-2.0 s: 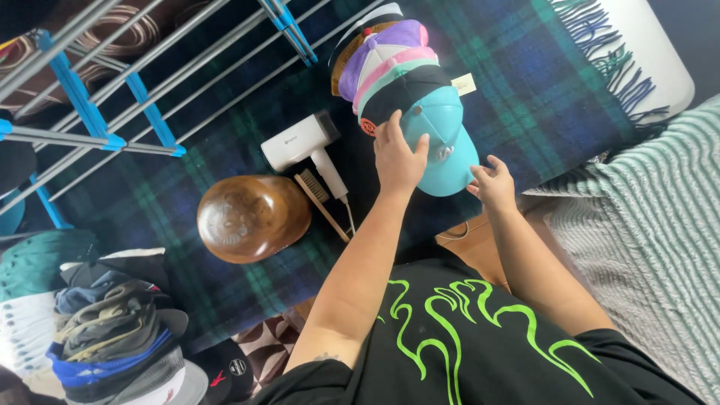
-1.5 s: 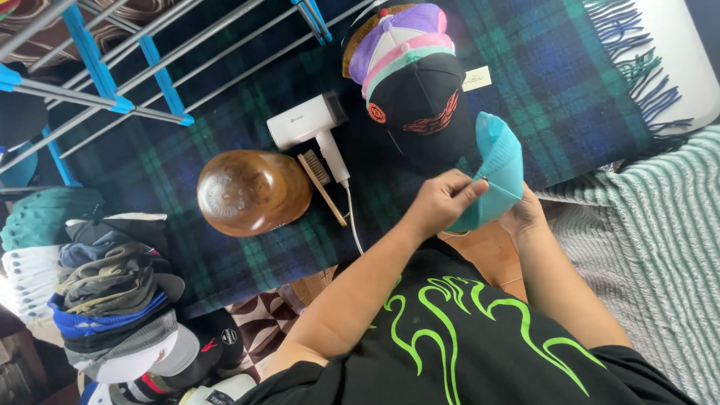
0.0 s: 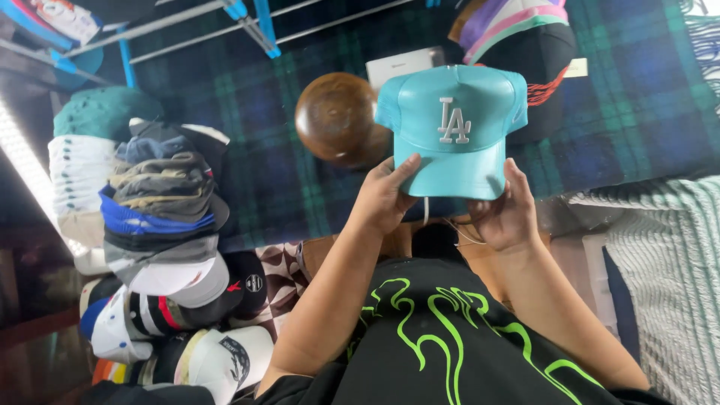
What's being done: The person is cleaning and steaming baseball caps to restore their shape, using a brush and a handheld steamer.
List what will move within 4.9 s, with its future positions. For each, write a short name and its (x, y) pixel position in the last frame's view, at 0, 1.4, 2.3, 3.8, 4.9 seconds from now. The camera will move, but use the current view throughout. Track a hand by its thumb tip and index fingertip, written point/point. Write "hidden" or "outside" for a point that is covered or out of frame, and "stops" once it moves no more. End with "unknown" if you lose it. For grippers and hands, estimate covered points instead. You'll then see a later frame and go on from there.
turquoise LA mesh cap: (452, 126) (391, 179) (469, 133) (464, 122) (368, 95)
left hand: (418, 153)/(415, 156) (332, 203)/(342, 204) (386, 163)/(389, 168) (362, 169)/(364, 166) (356, 136)/(351, 125)
right hand: (506, 162)/(483, 165) (428, 229)/(413, 158) (473, 147)/(495, 108) (462, 140)/(458, 122) (472, 144)/(471, 104)

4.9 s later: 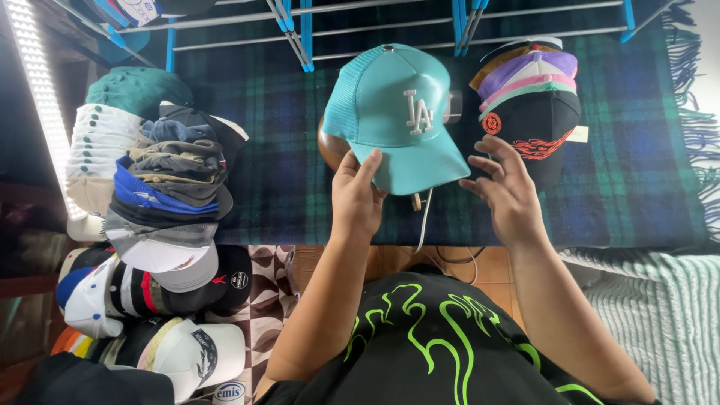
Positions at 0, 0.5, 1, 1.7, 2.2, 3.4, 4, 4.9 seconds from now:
turquoise LA mesh cap: (394, 117) (397, 133) (344, 128) (336, 109) (336, 80) (475, 110) (524, 109) (363, 129)
left hand: (376, 151)/(373, 141) (374, 129)/(362, 105) (311, 128)/(274, 88) (274, 133)/(266, 81) (227, 112)/(246, 93) (399, 140)/(413, 129) (411, 112)/(430, 106) (303, 75)/(313, 73)
right hand: (479, 178)/(483, 143) (466, 163)/(463, 160) (412, 168)/(411, 166) (392, 165)/(387, 164) (445, 145)/(448, 118) (535, 154)/(527, 141) (557, 154)/(545, 131) (417, 161)/(419, 157)

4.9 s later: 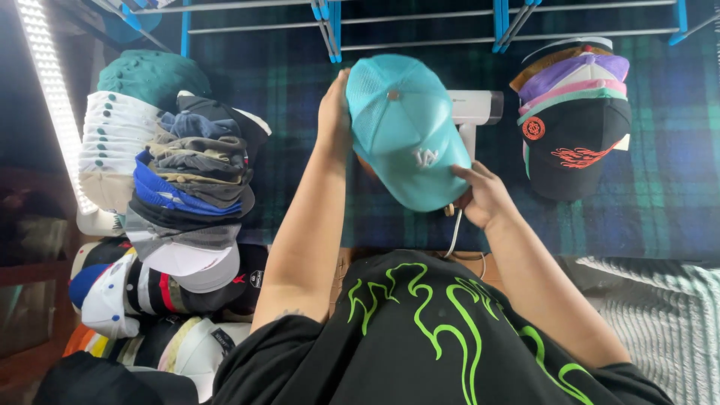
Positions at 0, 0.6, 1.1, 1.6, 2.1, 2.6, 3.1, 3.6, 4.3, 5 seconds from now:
turquoise LA mesh cap: (405, 129) (412, 137) (404, 149) (404, 149) (398, 144) stops
left hand: (349, 70)/(356, 67) (360, 111)/(363, 102) (354, 166)/(354, 157) (370, 183)/(365, 178) (369, 121)/(356, 103) (371, 120)/(364, 106) (387, 102)/(386, 91) (384, 102)/(382, 98) (404, 156)/(365, 118) (405, 166)/(368, 128)
right hand: (458, 165)/(459, 160) (443, 190)/(441, 184) (440, 200)/(452, 195) (415, 188)/(441, 167) (432, 137)/(453, 108) (431, 132)/(441, 110) (418, 113)/(422, 94) (419, 106)/(426, 99) (433, 137)/(443, 114) (442, 152)/(447, 127)

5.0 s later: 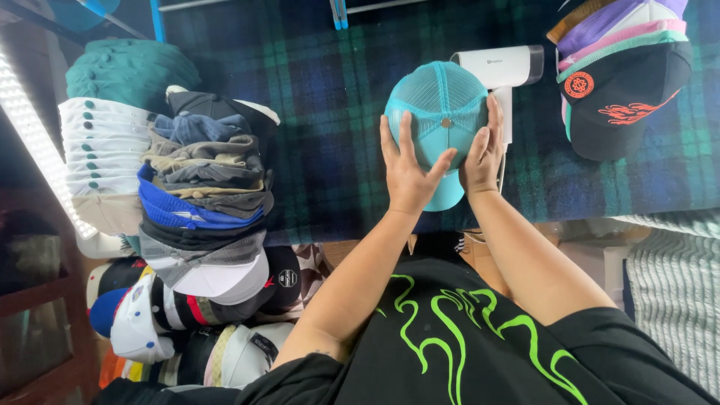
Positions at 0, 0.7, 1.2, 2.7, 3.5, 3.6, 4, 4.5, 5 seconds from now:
turquoise LA mesh cap: (439, 129) (438, 129) (447, 132) (443, 134) (437, 148) (435, 154) (436, 128) stops
wooden brush: hidden (487, 137) (540, 115) (441, 73) (378, 145) (371, 153) (385, 71) (481, 65) (487, 172)
left hand: (454, 150)/(405, 110) (433, 191)/(398, 189) (443, 191)/(409, 196) (438, 199)/(415, 196) (424, 201)/(410, 194) (421, 201)/(409, 194) (412, 204)/(408, 198) (413, 194)/(410, 188) (424, 188)/(412, 184)
right hand: (489, 127)/(492, 96) (485, 174)/(484, 145) (541, 141)/(537, 121) (471, 61)/(452, 47) (380, 109)/(385, 99) (376, 121)/(382, 121) (386, 56)/(391, 58) (523, 76)/(513, 71) (489, 198)/(493, 182)

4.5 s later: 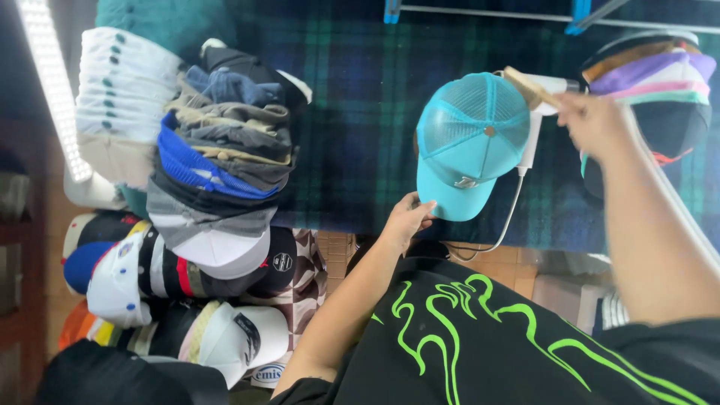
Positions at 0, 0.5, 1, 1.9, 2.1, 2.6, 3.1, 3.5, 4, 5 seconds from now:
wooden brush: (531, 90) (507, 195) (531, 151) (506, 206) (467, 237) (471, 205) (420, 179) (449, 220) (504, 204) (579, 177)
left hand: (434, 202)/(428, 196) (445, 198)/(430, 192) (444, 199)/(427, 195) (437, 202)/(432, 199) (438, 201)/(432, 197) (397, 224)/(432, 204) (393, 223)/(425, 204) (390, 227)/(427, 207) (398, 226)/(424, 205) (410, 225)/(419, 211)
right hand: (563, 109)/(552, 103) (505, 219)/(511, 205) (521, 181)/(533, 164) (504, 243)/(520, 209) (495, 249)/(489, 236) (502, 230)/(484, 215) (437, 211)/(426, 204) (487, 243)/(464, 234) (519, 233)/(509, 226) (513, 151)/(544, 120)

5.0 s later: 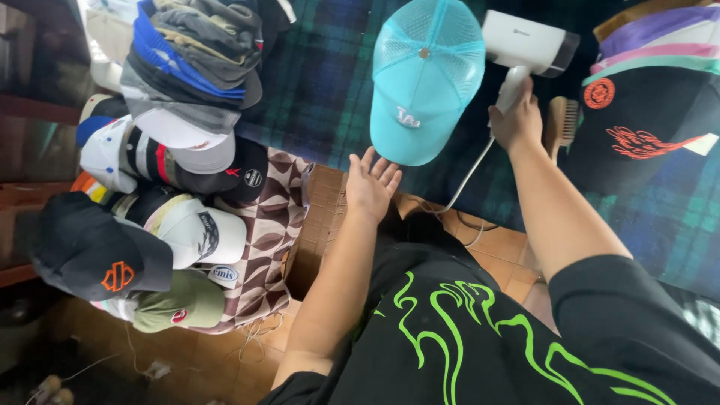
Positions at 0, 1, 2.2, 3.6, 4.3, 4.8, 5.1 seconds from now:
white handheld steamer: (525, 49) (533, 105) outside outside (499, 154) (476, 171) (449, 181)
left hand: (349, 154)/(371, 148) (390, 127)/(375, 129) (376, 142)/(379, 136) (361, 139)/(369, 129) (365, 129)/(380, 125) (358, 143)/(378, 139) (356, 145)/(379, 143)
right hand: (494, 110)/(535, 78) (497, 158)/(520, 142) outside outside (481, 194)/(496, 180) (452, 207)/(459, 197) (444, 215)/(455, 213)

